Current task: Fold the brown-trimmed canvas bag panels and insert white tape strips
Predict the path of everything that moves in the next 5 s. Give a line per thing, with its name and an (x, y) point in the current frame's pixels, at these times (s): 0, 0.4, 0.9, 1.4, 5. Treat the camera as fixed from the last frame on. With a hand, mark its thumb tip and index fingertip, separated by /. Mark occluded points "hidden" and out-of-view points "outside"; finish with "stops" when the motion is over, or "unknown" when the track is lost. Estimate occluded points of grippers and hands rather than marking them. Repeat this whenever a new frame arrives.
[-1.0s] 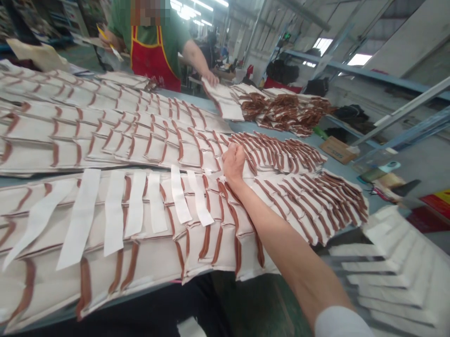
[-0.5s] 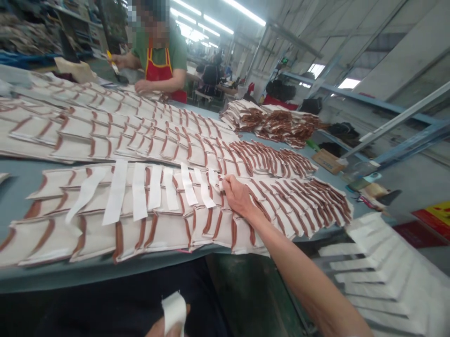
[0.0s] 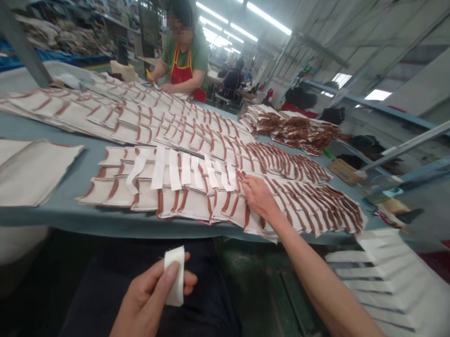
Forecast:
stack of white tape strips: (174, 276) (165, 283) (165, 294) (175, 310) hidden
white tape strip: hidden hidden hidden (181, 279) (247, 183)
left hand: (180, 261)/(188, 264) (165, 259)/(179, 250) (161, 272)/(177, 262) (181, 273)/(187, 276) unknown
right hand: (244, 185)/(239, 187) (179, 304)/(169, 294) (177, 315)/(164, 310) (190, 293)/(188, 306) (263, 192)/(258, 197)

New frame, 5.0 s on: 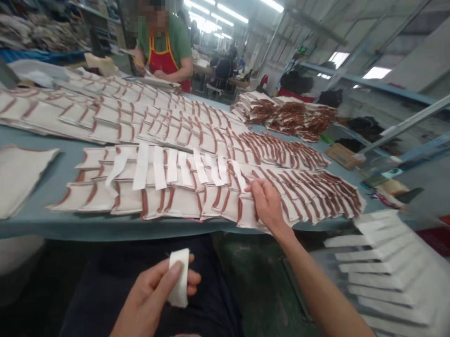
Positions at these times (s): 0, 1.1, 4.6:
right hand: (251, 186)/(246, 191) (169, 311)/(162, 320) (261, 200)/(258, 198)

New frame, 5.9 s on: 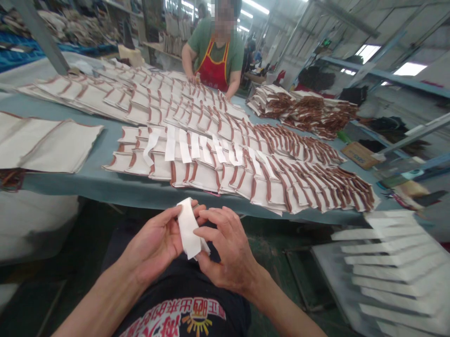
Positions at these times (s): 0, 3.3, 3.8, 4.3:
white tape strip: hidden (287, 144) (280, 160) (280, 167)
right hand: (201, 246)/(194, 235) (293, 133)/(288, 143) (286, 158)/(284, 159) (290, 179)/(286, 182)

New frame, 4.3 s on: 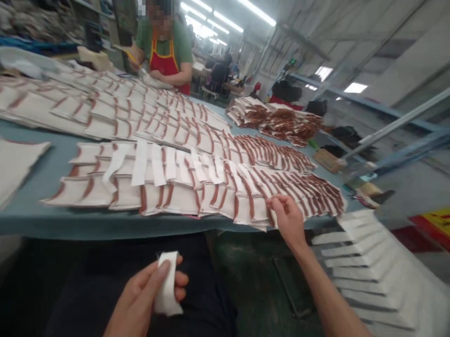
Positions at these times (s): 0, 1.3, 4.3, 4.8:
white tape strip: hidden hidden (167, 100) (160, 120)
right hand: (270, 201)/(266, 202) (160, 321)/(144, 322) (173, 80)/(172, 86) (162, 117)/(163, 124)

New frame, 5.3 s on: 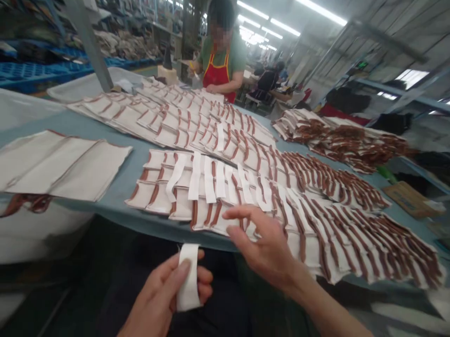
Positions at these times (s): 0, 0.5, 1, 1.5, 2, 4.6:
stack of white tape strips: (188, 277) (195, 300) (198, 307) (197, 307) (200, 321) hidden
left hand: (192, 257)/(199, 258) (188, 265)/(202, 246) (189, 275)/(205, 257) (188, 276)/(203, 257) (191, 278)/(207, 259) unknown
right hand: (229, 222)/(224, 218) outside/(228, 325) outside/(237, 335) outside/(231, 325) outside (247, 105)/(245, 113)

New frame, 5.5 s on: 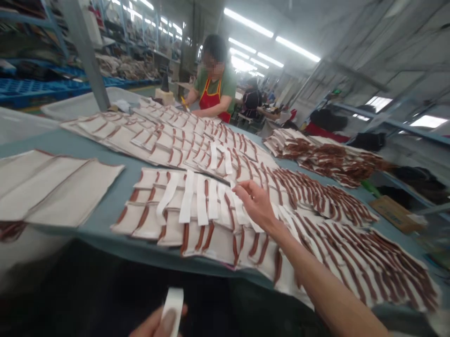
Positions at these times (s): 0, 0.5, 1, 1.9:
right hand: (237, 189)/(234, 193) outside outside outside

